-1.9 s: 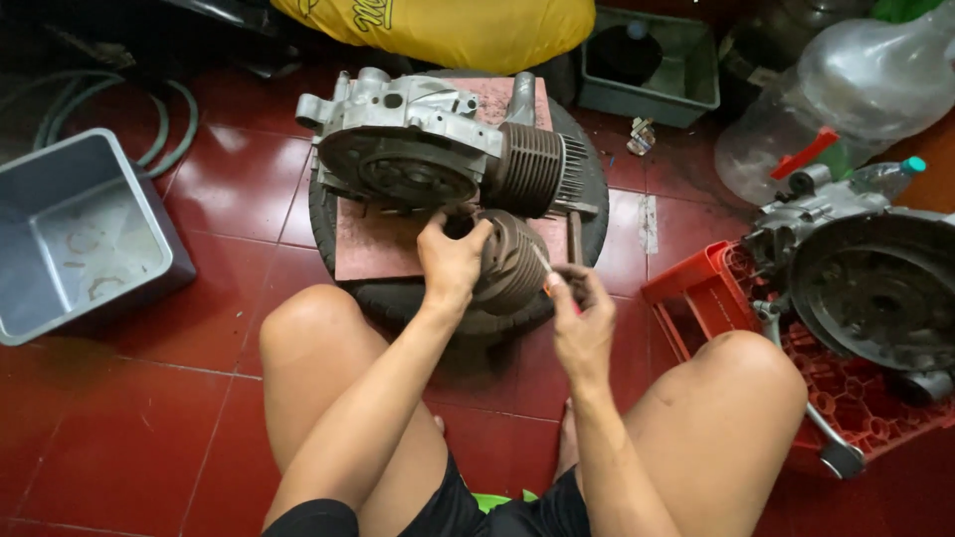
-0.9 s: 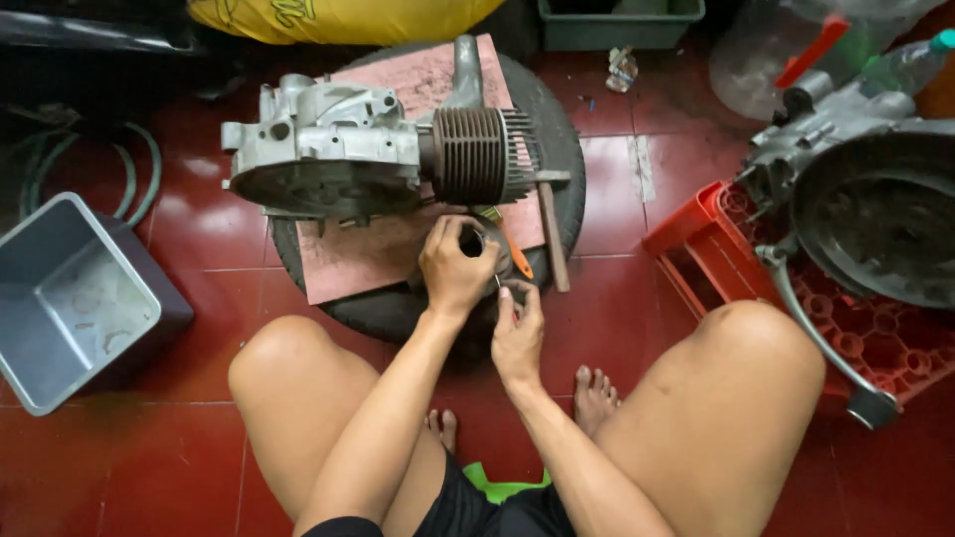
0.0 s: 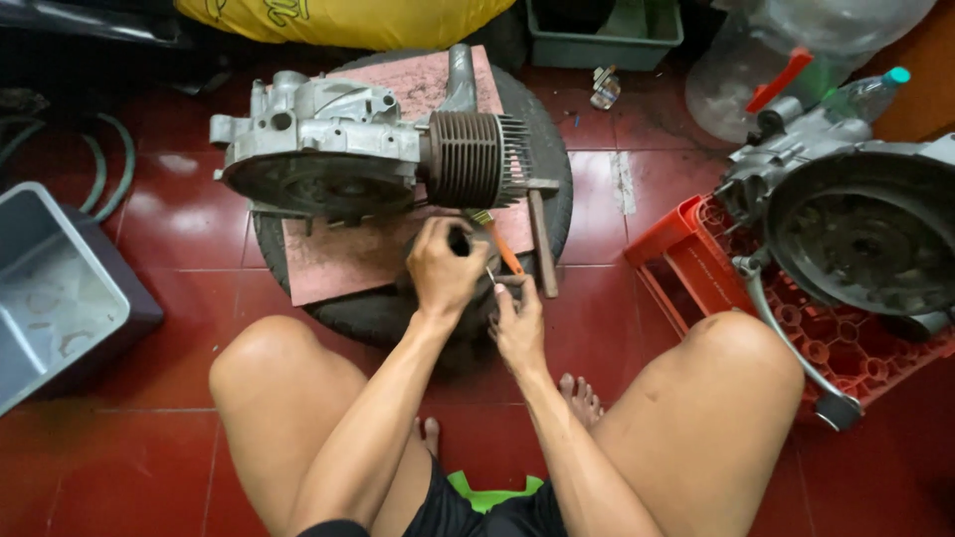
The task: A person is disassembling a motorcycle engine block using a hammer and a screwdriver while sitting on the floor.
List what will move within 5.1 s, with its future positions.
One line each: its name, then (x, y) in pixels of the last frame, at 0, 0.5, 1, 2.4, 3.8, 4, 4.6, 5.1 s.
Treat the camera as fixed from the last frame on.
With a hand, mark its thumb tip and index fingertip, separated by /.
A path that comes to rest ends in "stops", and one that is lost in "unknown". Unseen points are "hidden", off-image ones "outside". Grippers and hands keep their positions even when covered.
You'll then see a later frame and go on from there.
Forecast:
rusty finned engine cylinder: (466, 264) (457, 261) (454, 265) (440, 255) (436, 246) (435, 248) (447, 266) (445, 266)
red-handled screwdriver: (497, 288) (484, 298) (489, 298) (491, 312) (492, 306) (492, 309) (477, 307) (480, 314)
wooden-handled hammer: (542, 233) (542, 233) (542, 233) (545, 444) (547, 350) (567, 309) (507, 322) (506, 332)
left hand: (476, 244)/(468, 234) (471, 243)/(461, 235) (481, 293)/(485, 272) (478, 275)/(484, 272) (475, 275)/(480, 265) (474, 278)/(483, 264) (472, 260)/(458, 236) (466, 267)/(460, 240)
right hand: (503, 288)/(502, 285) (489, 300)/(488, 296) (497, 290)/(497, 285) (580, 447)/(585, 417) (590, 361)/(592, 335) (572, 343)/(578, 316) (473, 307)/(490, 324) (480, 320)/(491, 335)

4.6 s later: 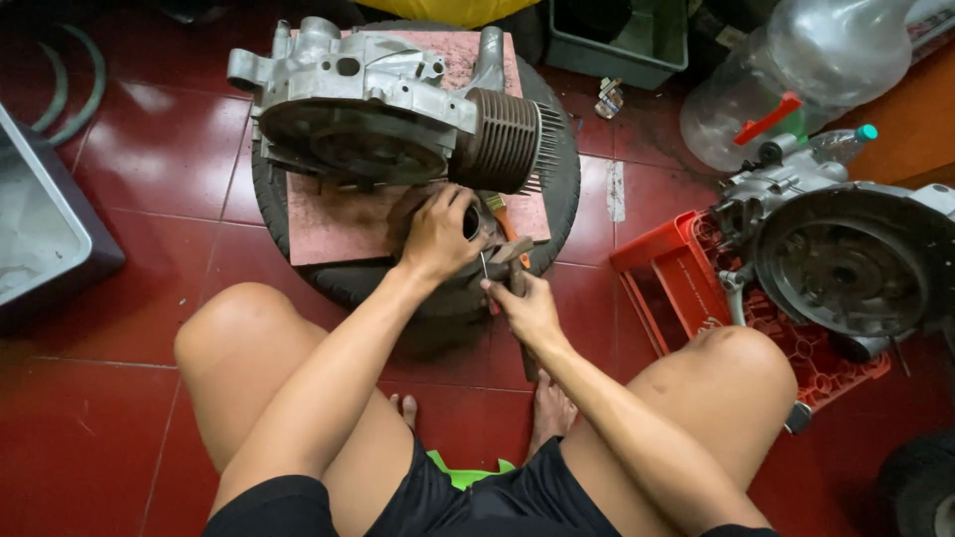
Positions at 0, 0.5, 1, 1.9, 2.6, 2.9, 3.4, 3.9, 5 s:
rusty finned engine cylinder: (460, 236) (460, 235) (459, 234) (460, 231) (444, 225) stops
wooden-handled hammer: (521, 295) (521, 304) (522, 300) (519, 299) (516, 289) (574, 276) (539, 368) (538, 348) (543, 291)
left hand: (485, 232)/(476, 207) (482, 238)/(479, 211) (485, 234)/(479, 211) (487, 233)/(482, 210) (477, 244)/(479, 244) (474, 258)/(479, 253) (470, 261)/(472, 249) stops
right hand: (482, 279)/(497, 297) (490, 292)/(500, 307) (493, 283)/(500, 300) (493, 281)/(498, 297) (492, 279)/(502, 293) (557, 300)/(573, 286) (548, 391)/(546, 365) (534, 374)/(539, 352) (542, 307)/(532, 282)

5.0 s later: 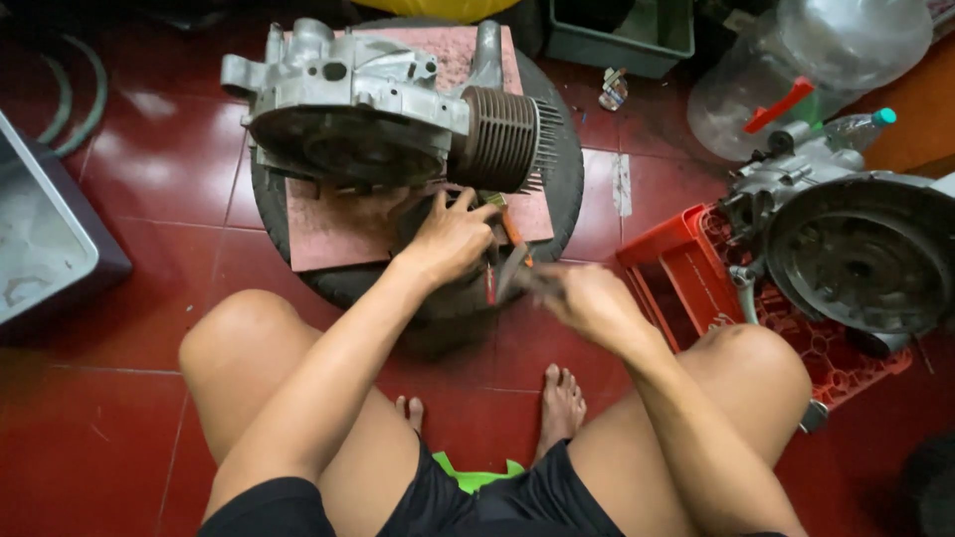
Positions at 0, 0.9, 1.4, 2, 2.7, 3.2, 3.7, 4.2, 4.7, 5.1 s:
red-handled screwdriver: (491, 280) (498, 286) (496, 279) (464, 286) (473, 279) (478, 274) (505, 289) (490, 280) (497, 254) (551, 260)
wooden-handled hammer: (548, 288) (530, 326) (525, 323) (472, 328) (465, 303) (489, 295) (519, 323) (511, 311) (514, 283) (553, 303)
left hand: (478, 252)/(479, 246) (494, 245)/(468, 192) (485, 243)/(477, 204) (484, 242)/(475, 204) (485, 232)/(472, 194) (487, 233)/(477, 196) stops
right hand: (548, 304)/(538, 279) (494, 313)/(503, 297) (490, 296)/(500, 298) (460, 293)/(465, 296) (454, 285)/(477, 278) (473, 278)/(488, 274) (496, 287)/(510, 285) (487, 281)/(494, 291) (498, 254)/(503, 264) (553, 262)/(555, 278)

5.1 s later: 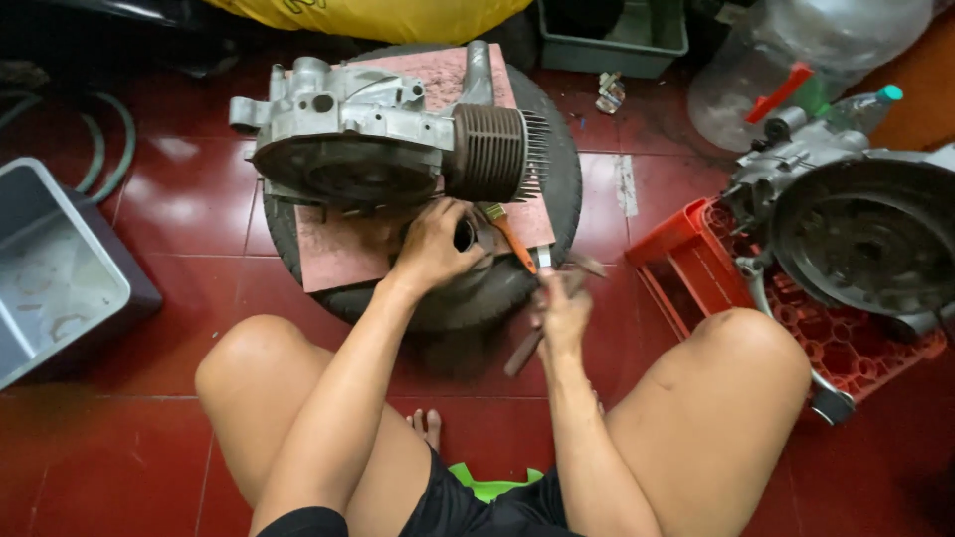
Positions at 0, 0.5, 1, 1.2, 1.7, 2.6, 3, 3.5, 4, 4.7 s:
rusty finned engine cylinder: (458, 246) (456, 249) (446, 250) stops
red-handled screwdriver: (545, 267) (491, 295) (488, 290) (482, 285) (495, 285) (496, 288) (494, 287) stops
wooden-handled hammer: (551, 310) (513, 326) (501, 307) (497, 319) (510, 305) (550, 339) (558, 337) (564, 336) (579, 332) (547, 321)
left hand: (477, 252)/(471, 210) (479, 265)/(485, 243) (476, 273)/(479, 257) (476, 271)/(479, 252) (479, 278)/(485, 260) (482, 264)/(483, 259) (481, 267)/(482, 263) (483, 264)/(482, 259) (480, 261)/(483, 257) (476, 261)/(483, 260)
right hand: (547, 269)/(551, 284) (490, 292)/(497, 300) (493, 266)/(494, 279) (483, 280)/(487, 292) (497, 265)/(503, 279) (538, 362)/(533, 352) (553, 345)/(554, 336) (559, 361)/(558, 343) (586, 353)/(573, 329) (527, 340)/(531, 326)

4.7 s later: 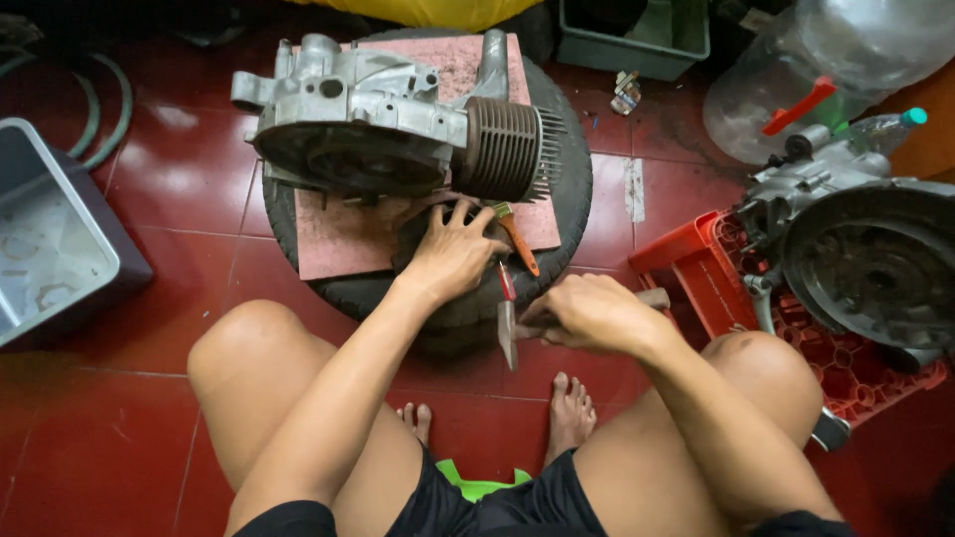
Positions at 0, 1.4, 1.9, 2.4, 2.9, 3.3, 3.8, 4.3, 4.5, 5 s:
rusty finned engine cylinder: (451, 239) (449, 242) (450, 242) (454, 242) (468, 244) (474, 243) (474, 243) (500, 249) (516, 255) (507, 250)
red-handled screwdriver: (504, 277) (501, 281) (500, 278) (504, 274) (504, 274) (522, 265) (561, 259) (604, 251) (575, 236) (568, 227)
wooden-handled hammer: (558, 324) (563, 330) (564, 316) (610, 257) (573, 222) (595, 235) stops
left hand: (488, 255)/(495, 255) (483, 256)/(496, 259) (485, 263)/(495, 256) (492, 259)/(493, 221) (495, 239)/(489, 211) (494, 240)/(490, 213) (500, 244)/(489, 217) (482, 222)/(475, 215) (487, 223)/(478, 215) (475, 224)/(462, 217)
right hand: (536, 342)/(541, 327) (556, 355)/(550, 327) (543, 343)/(550, 311) (590, 273)/(600, 258) (541, 241)/(551, 231) (515, 270)/(516, 260) (515, 311)/(518, 289) (591, 260)/(590, 260) (569, 234)/(558, 228) (562, 227)/(555, 218)

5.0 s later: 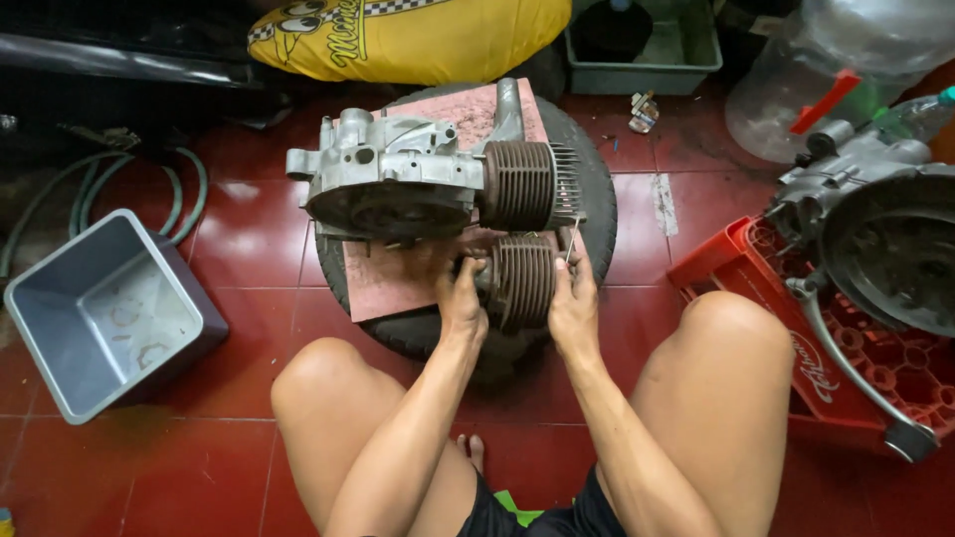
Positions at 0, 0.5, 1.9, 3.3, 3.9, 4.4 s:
rusty finned engine cylinder: (516, 282) (496, 285) (482, 280) (468, 279) stops
red-handled screwdriver: (569, 255) (550, 268) (520, 313) (521, 329) (520, 333) (512, 334)
wooden-handled hammer: (567, 245) (567, 245) (567, 245) (585, 263) (535, 396) (483, 378)
left hand: (485, 259)/(473, 254) (471, 245)/(458, 246) (504, 293)/(508, 270) (501, 305)/(505, 295) (500, 308)/(509, 301) (500, 305)/(511, 301)
right hand: (563, 255)/(556, 248) (546, 274)/(542, 273) (511, 313)/(509, 327) (624, 281)/(626, 253) (571, 349)/(584, 326) (552, 341)/(566, 322)

